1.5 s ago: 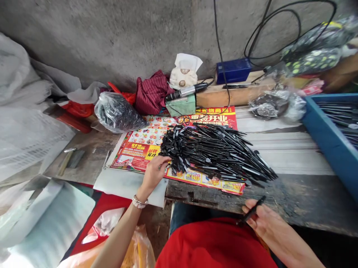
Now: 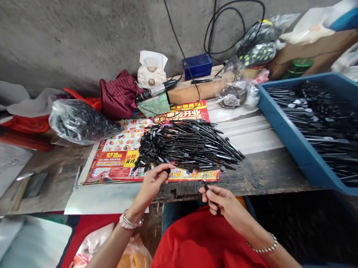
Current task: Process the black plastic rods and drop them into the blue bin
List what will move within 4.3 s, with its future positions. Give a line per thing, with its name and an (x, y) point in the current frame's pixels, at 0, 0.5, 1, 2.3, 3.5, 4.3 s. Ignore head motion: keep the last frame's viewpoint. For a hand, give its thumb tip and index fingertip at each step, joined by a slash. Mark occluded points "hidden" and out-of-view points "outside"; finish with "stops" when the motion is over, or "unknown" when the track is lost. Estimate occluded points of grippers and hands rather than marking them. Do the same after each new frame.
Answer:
black plastic rod: (211, 197) (208, 182) (208, 180) (203, 164) (205, 165) (304, 186)
small black plastic piece: (168, 172) (198, 176) (198, 175) (194, 163) (198, 165) (289, 176)
left hand: (168, 171)/(173, 167) (196, 177)/(197, 174) (196, 173)/(199, 172) (192, 163)/(196, 160) (195, 166)/(199, 163) (196, 160)/(198, 158)
right hand: (206, 190)/(200, 191) (201, 179)/(199, 182) (205, 180)/(200, 183) (199, 161)/(202, 171) (206, 168)/(199, 165) (298, 190)/(292, 184)

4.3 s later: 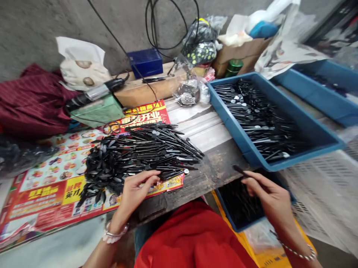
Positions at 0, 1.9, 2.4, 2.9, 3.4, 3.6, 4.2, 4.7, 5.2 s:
black plastic rod: hidden hidden hidden (196, 173) (201, 172) (210, 168) (208, 160) (201, 154) (183, 201)
left hand: (156, 177)/(160, 173) (123, 205)/(130, 201) (122, 197)/(131, 187) (119, 201)/(128, 194) (114, 202)/(122, 197) (114, 200)/(119, 195) (141, 206)/(147, 202) (152, 204)/(158, 200) (166, 201)/(175, 197)

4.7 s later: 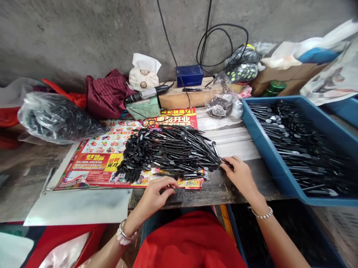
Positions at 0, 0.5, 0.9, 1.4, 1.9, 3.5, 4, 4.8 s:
black plastic rod: (225, 162) (201, 197) (197, 195) (196, 196) (193, 197) hidden hidden hidden
left hand: (173, 189)/(179, 188) (187, 190)/(195, 190) (186, 195)/(193, 194) (185, 195)/(192, 193) (184, 195)/(190, 192) (173, 188)/(178, 188) (161, 193)/(167, 193) (147, 189)/(153, 187)
right hand: (224, 163)/(221, 160) (195, 197)/(190, 200) (192, 196)/(195, 208) (191, 195)/(195, 209) (195, 201)/(189, 197) (264, 226)/(264, 232) (207, 164)/(206, 161) (207, 175)/(206, 173)

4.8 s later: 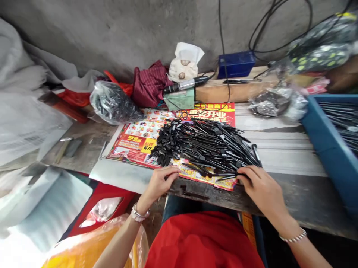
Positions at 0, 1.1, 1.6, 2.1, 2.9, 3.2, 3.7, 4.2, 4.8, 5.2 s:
black plastic rod: (230, 177) (231, 177) (237, 197) (233, 198) (230, 192) (228, 195) (225, 203) (225, 205) (226, 205) (226, 200)
small black plastic piece: hidden hidden hidden hidden (218, 190) (214, 191) (215, 195) (215, 198) (216, 199) (216, 195)
left hand: (176, 173)/(181, 173) (171, 160)/(172, 161) (189, 173)/(192, 174) (201, 172)/(207, 173) (219, 192)/(220, 191) (214, 192)/(214, 191) (212, 194)/(218, 196) (211, 197)/(217, 198) (213, 198)/(218, 199) (211, 193)/(217, 193)
right hand: (240, 175)/(238, 173) (234, 176)/(228, 176) (237, 192)/(227, 194) (230, 194)/(221, 197) (222, 191)/(217, 190) (222, 194)/(215, 191) (218, 202)/(215, 211) (220, 201)/(214, 210) (221, 201)/(216, 211) (221, 195)/(220, 209)

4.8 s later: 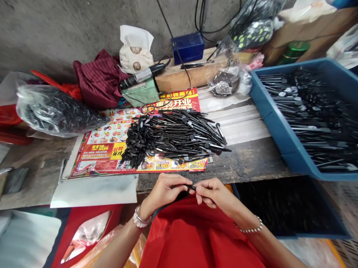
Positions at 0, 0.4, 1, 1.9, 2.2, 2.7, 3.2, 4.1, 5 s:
black plastic rod: (200, 189) (199, 184) (200, 183) (200, 187) (230, 187) hidden hidden hidden hidden
small black plastic piece: (190, 187) (190, 182) (190, 179) (192, 183) (219, 181) hidden hidden hidden hidden
black plastic rod: hidden hidden hidden hidden hidden hidden hidden (206, 161) (204, 182)
left hand: (188, 186)/(193, 185) (186, 182)/(192, 180) (186, 180)/(192, 176) (187, 183)/(192, 182) (188, 178)/(192, 173) (187, 175)/(188, 173) (171, 171)/(174, 171) (129, 169)/(133, 165) (142, 165)/(144, 162)
right hand: (193, 187)/(192, 197) (193, 181)/(195, 194) (195, 182)/(190, 185) (198, 187)/(191, 184) (232, 188)/(224, 184) unknown

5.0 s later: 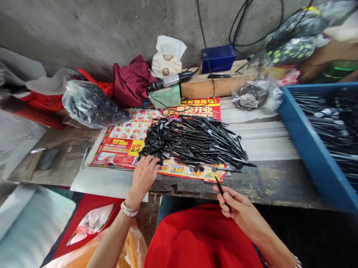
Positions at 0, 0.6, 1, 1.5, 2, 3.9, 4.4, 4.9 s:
black plastic rod: (223, 194) (213, 197) (215, 203) (215, 187) (211, 170) hidden hidden hidden
small black plastic piece: hidden hidden (203, 198) (206, 182) (203, 167) hidden hidden hidden
left hand: (158, 164)/(160, 162) (181, 174)/(186, 174) (201, 199)/(204, 199) (202, 183)/(207, 182) (200, 167)/(205, 166) (200, 170)/(200, 167) (199, 175)/(200, 173) (189, 169)/(192, 168)
right hand: (224, 194)/(215, 189) (212, 198)/(206, 197) (208, 200)/(206, 210) (211, 183)/(215, 196) (206, 169)/(210, 181) (325, 259)/(317, 257) (300, 235)/(306, 241) (288, 231)/(281, 231)

